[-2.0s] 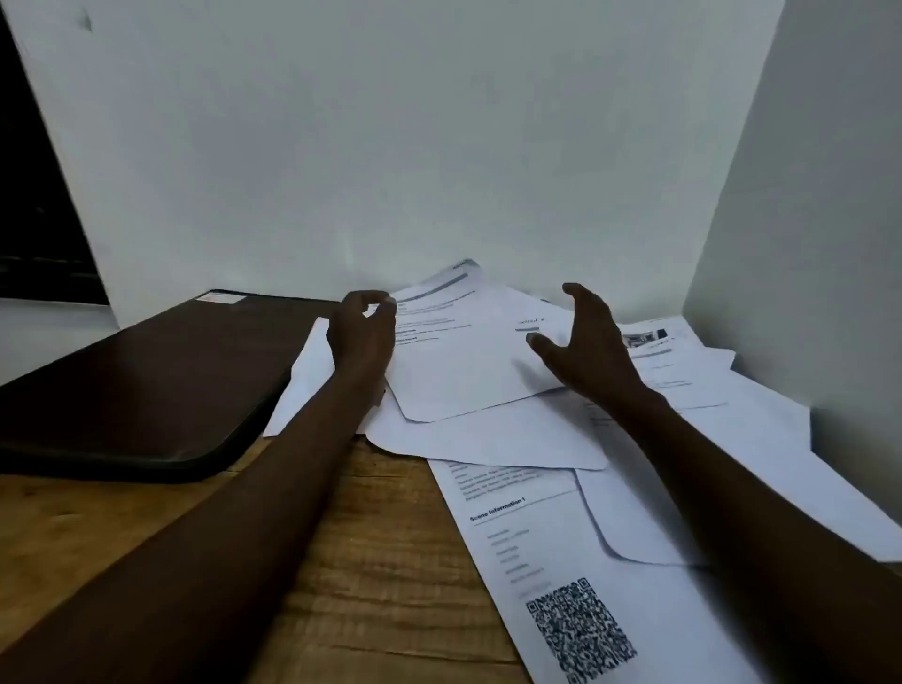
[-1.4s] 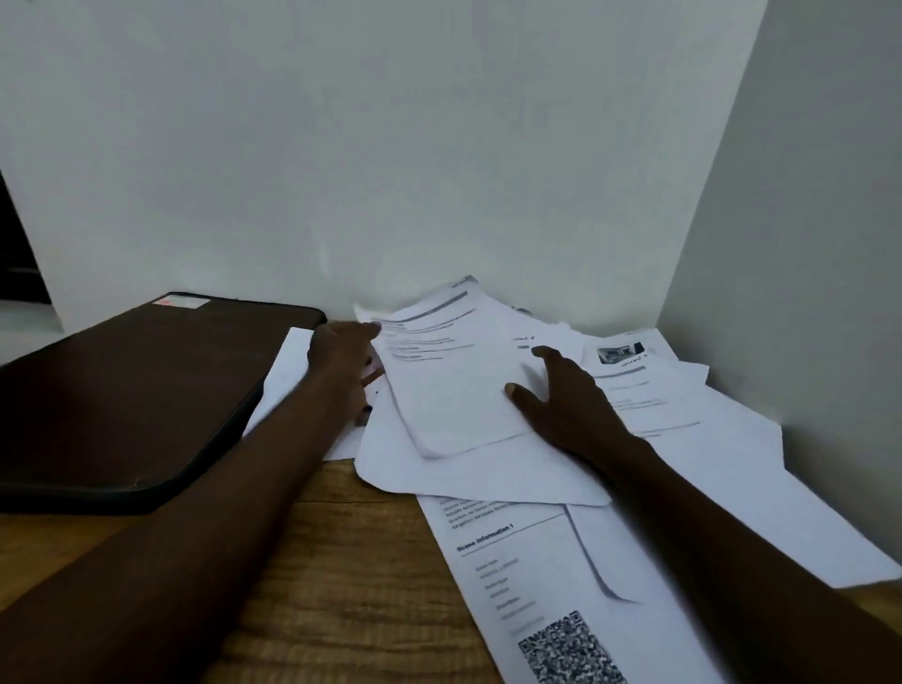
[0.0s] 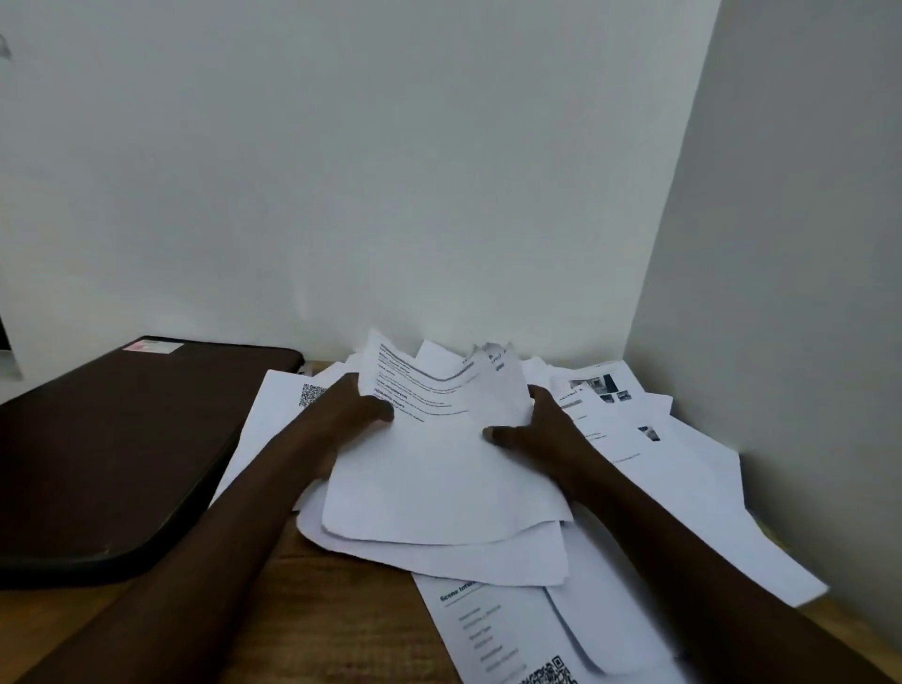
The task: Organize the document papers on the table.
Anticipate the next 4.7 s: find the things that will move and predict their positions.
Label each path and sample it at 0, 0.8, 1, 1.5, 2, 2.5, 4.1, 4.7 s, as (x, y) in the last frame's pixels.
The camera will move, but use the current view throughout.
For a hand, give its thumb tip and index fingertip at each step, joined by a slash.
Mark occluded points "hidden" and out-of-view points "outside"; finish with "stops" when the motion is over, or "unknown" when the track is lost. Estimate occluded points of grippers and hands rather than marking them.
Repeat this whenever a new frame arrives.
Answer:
stack of printed papers: (441, 451) (432, 477) (433, 489) (448, 477) (404, 434) (374, 451) (339, 439) (430, 455)
printed text sheet: (599, 585) (624, 528) (621, 533) hidden hidden hidden hidden hidden
sheet with photos and QR code: hidden hidden hidden hidden (561, 484) (527, 443) (506, 426) (428, 443)
left hand: (394, 419)/(411, 393) (367, 432)/(384, 404) (374, 437)/(393, 407) (391, 396)/(392, 373) (341, 381)/(347, 368) (322, 397)/(321, 394) (344, 368)/(362, 364) (382, 373)/(402, 374)
right hand: (481, 427)/(512, 390) (579, 429)/(615, 394) (575, 433)/(597, 406) (522, 375)/(511, 389) (514, 327)/(487, 347) (525, 413)/(565, 383) (540, 241)/(549, 246) (506, 297)/(510, 290)

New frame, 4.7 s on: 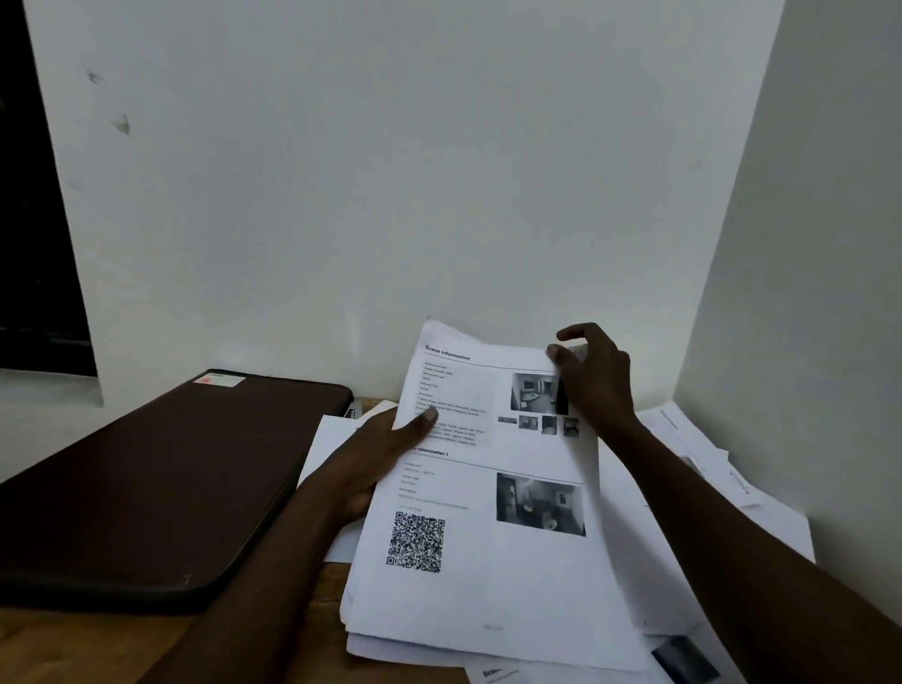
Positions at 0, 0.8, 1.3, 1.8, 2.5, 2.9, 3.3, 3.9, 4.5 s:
stack of printed papers: (479, 501) (440, 516) (439, 508) (436, 477) (424, 495) (423, 486) (422, 477) (433, 480) (477, 500)
sheet with photos and QR code: (486, 494) (445, 506) (443, 502) (447, 472) (431, 489) hidden hidden hidden hidden
few printed text sheets: hidden (617, 540) (598, 515) (504, 315) (494, 428) (450, 424) (479, 465) (495, 484) (486, 505)
left hand: (436, 418)/(453, 418) (398, 457)/(397, 455) (385, 451)/(391, 452) (388, 403)/(400, 399) (373, 420)/(386, 416) unknown
right hand: (556, 345)/(559, 338) (578, 447)/(616, 433) (569, 461)/(586, 460) (552, 376)/(526, 363) (510, 457)/(488, 454) (548, 457)/(521, 452) (576, 454)/(550, 429) (553, 462)/(552, 436) (530, 462)/(531, 432)

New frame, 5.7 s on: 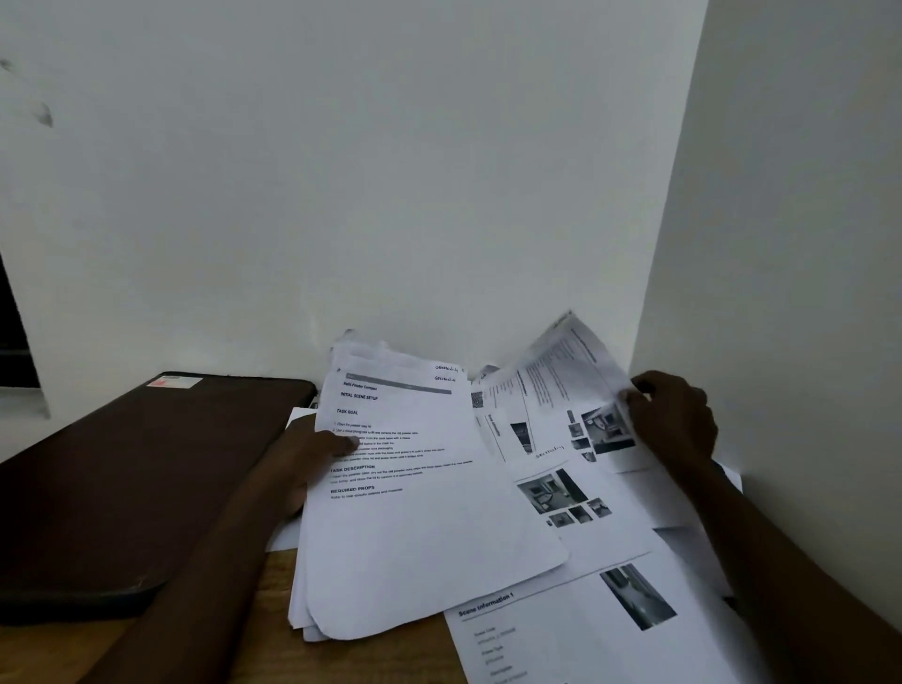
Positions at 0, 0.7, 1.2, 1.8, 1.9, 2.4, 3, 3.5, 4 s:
stack of printed papers: (416, 487) (404, 485) (384, 487) (409, 487) (406, 488) (407, 482) (398, 489) (415, 505) (409, 502)
few printed text sheets: (420, 487) (408, 485) (384, 487) hidden hidden hidden hidden hidden hidden
sheet with dark photos and QR code: (564, 402) (521, 342) (540, 481) (406, 481) (404, 484) (408, 479) (394, 482) hidden hidden
sheet with photos and QR code: hidden (649, 451) (670, 537) (556, 490) (556, 490) (584, 492) (534, 383) (418, 514) (407, 511)
scene information sheet with QR code: (585, 599) (585, 599) (585, 599) (585, 599) (585, 599) (585, 599) (585, 599) (585, 599) (611, 605)
left hand: (353, 452)/(365, 435) (347, 441)/(357, 432) (351, 439)/(361, 431) (359, 439)/(365, 424) (349, 443)/(355, 430) (349, 441)/(353, 429) (348, 424)/(355, 419) (360, 469)/(364, 441) (351, 457)/(363, 437)
right hand: (634, 390)/(631, 386) (603, 301)/(607, 303) (574, 365)/(569, 363) (440, 363)/(439, 343) (479, 378)/(486, 355) (533, 443)/(544, 413) (591, 328)/(594, 331) (484, 421)/(500, 415) (575, 463)/(585, 450)

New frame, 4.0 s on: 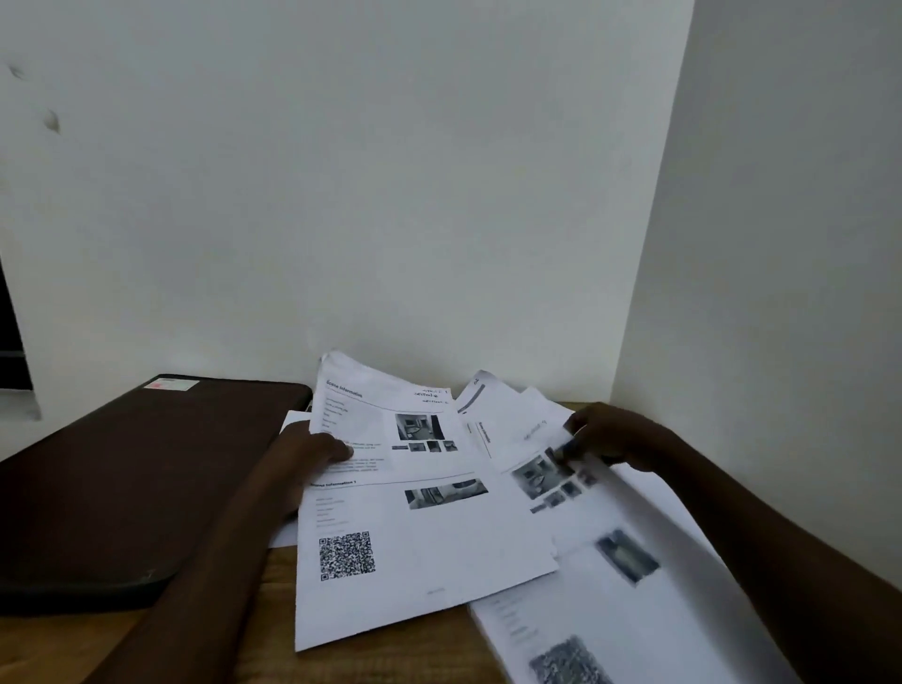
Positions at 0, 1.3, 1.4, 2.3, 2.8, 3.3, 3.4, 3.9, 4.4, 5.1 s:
stack of printed papers: (406, 501) (433, 460) (423, 441) (382, 456) (421, 487) (419, 486) (413, 466) (450, 391) (471, 396) (451, 391)
sheet with photos and QR code: (409, 505) (429, 455) (419, 435) (379, 448) (417, 485) (414, 483) (408, 457) (468, 387) (514, 411) (469, 403)
sheet with room photos: hidden hidden hidden (520, 456) (582, 509) (557, 487) hidden hidden hidden hidden
left hand: (351, 457)/(362, 438) (389, 416)/(397, 405) (376, 389)/(378, 383) (335, 428)/(345, 412) (386, 426)/(396, 413) (384, 437)/(394, 415) (376, 412)/(374, 396) (400, 327)/(400, 308) (440, 263)/(417, 231) (400, 345)/(399, 336)
right hand: (564, 465)/(574, 452) (481, 362)/(477, 355) (473, 364)/(468, 359) (513, 446)/(518, 423) (560, 383)/(559, 391) (538, 281)/(535, 277) (556, 286)/(573, 281) (515, 340)/(507, 334) (535, 278)/(539, 253) (505, 340)/(495, 331)

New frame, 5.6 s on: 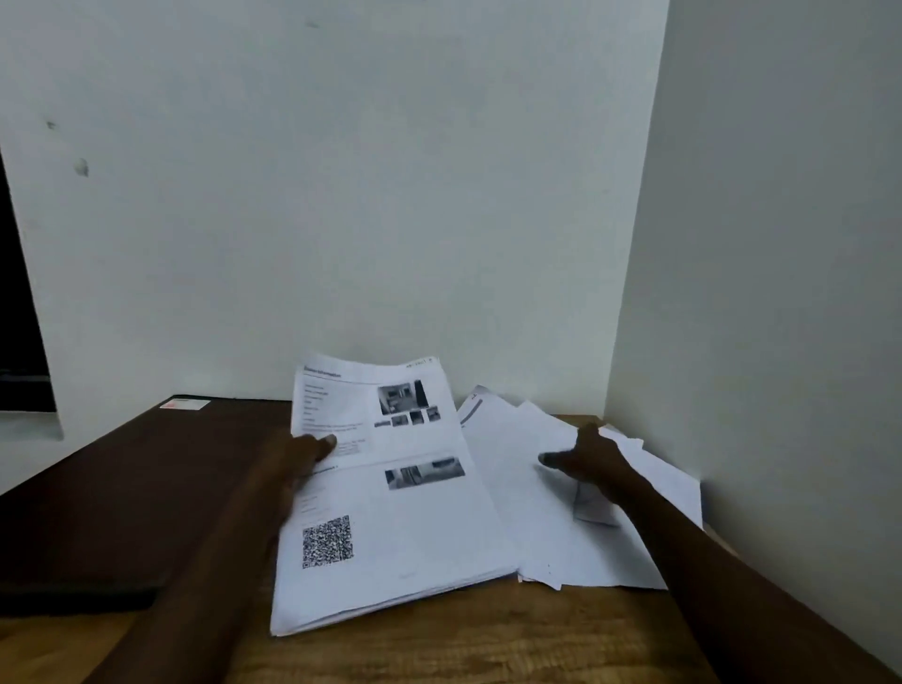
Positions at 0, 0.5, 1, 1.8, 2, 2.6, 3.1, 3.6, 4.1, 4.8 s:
stack of printed papers: (388, 494) (409, 499) (392, 506) (399, 514) (402, 513) (403, 536) (421, 498) (370, 512) (371, 503) (390, 504)
sheet with photos and QR code: (388, 487) (409, 496) (392, 506) (399, 514) (402, 513) hidden hidden hidden hidden hidden
sheet with square photos and QR code: (543, 501) (522, 491) (470, 406) (390, 357) (413, 370) (422, 536) (424, 499) (370, 510) (371, 500) (390, 505)
left hand: (334, 446)/(336, 442) (352, 457)/(360, 447) (342, 450)/(352, 442) (338, 442)/(350, 440) (335, 442)/(354, 441) (377, 435)/(394, 441) (356, 443)/(377, 429) (322, 452)/(321, 448) (309, 446)/(318, 438) (329, 454)/(341, 442)
right hand: (536, 458)/(580, 434) (523, 444)/(524, 435) (444, 468)/(419, 461) (450, 432)/(421, 423) (534, 412)/(517, 396) (547, 450)/(530, 451) (464, 415)/(478, 417) (477, 476)/(519, 423) (507, 451)/(540, 425) (500, 465)/(516, 427)

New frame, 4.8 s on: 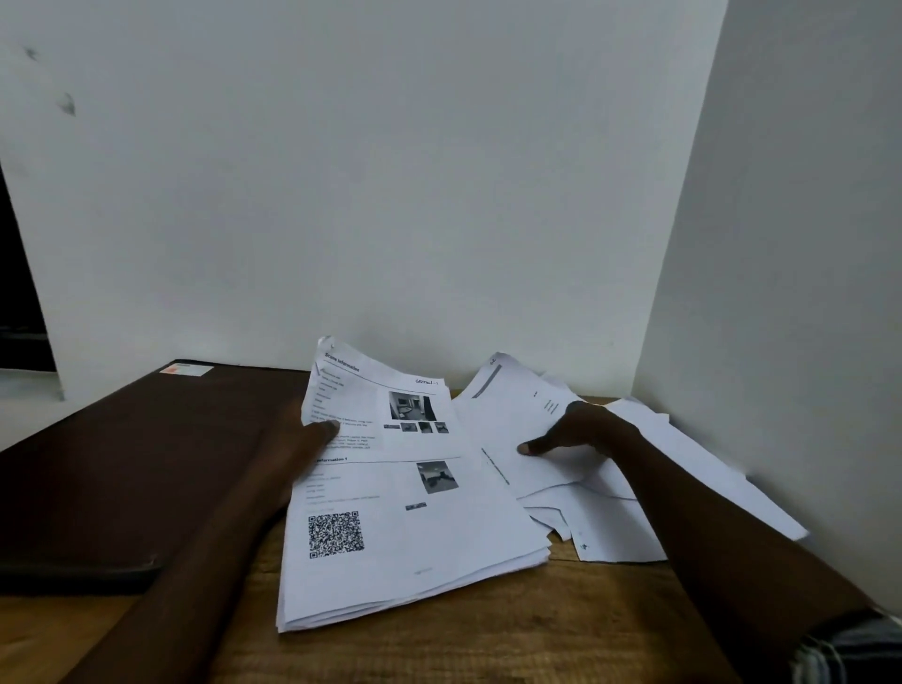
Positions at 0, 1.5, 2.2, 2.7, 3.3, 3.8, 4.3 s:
stack of printed papers: (399, 487) (408, 487) (385, 509) (399, 504) (390, 497) (387, 505) (393, 510)
sheet with square photos and QR code: (399, 487) (418, 558) hidden hidden hidden hidden hidden
text sheet with gray header: (521, 444) (403, 422) (388, 495) (399, 489) (390, 487) (387, 493) (373, 546)
text sheet with gray header: (510, 384) (510, 384) (510, 384) (509, 411) (496, 419) (510, 409) (425, 448)
left hand: (334, 430)/(347, 418) (327, 418)/(331, 396) (332, 428)/(336, 428) (328, 428)/(335, 428) (324, 427)/(325, 423) (316, 431)/(315, 430) (356, 391)/(357, 403)
right hand: (519, 448)/(536, 408) (497, 378)/(540, 367) (483, 429)/(497, 398) (498, 450)/(536, 415) (502, 464)/(507, 417) (530, 425)/(521, 419) (314, 446)/(342, 468)

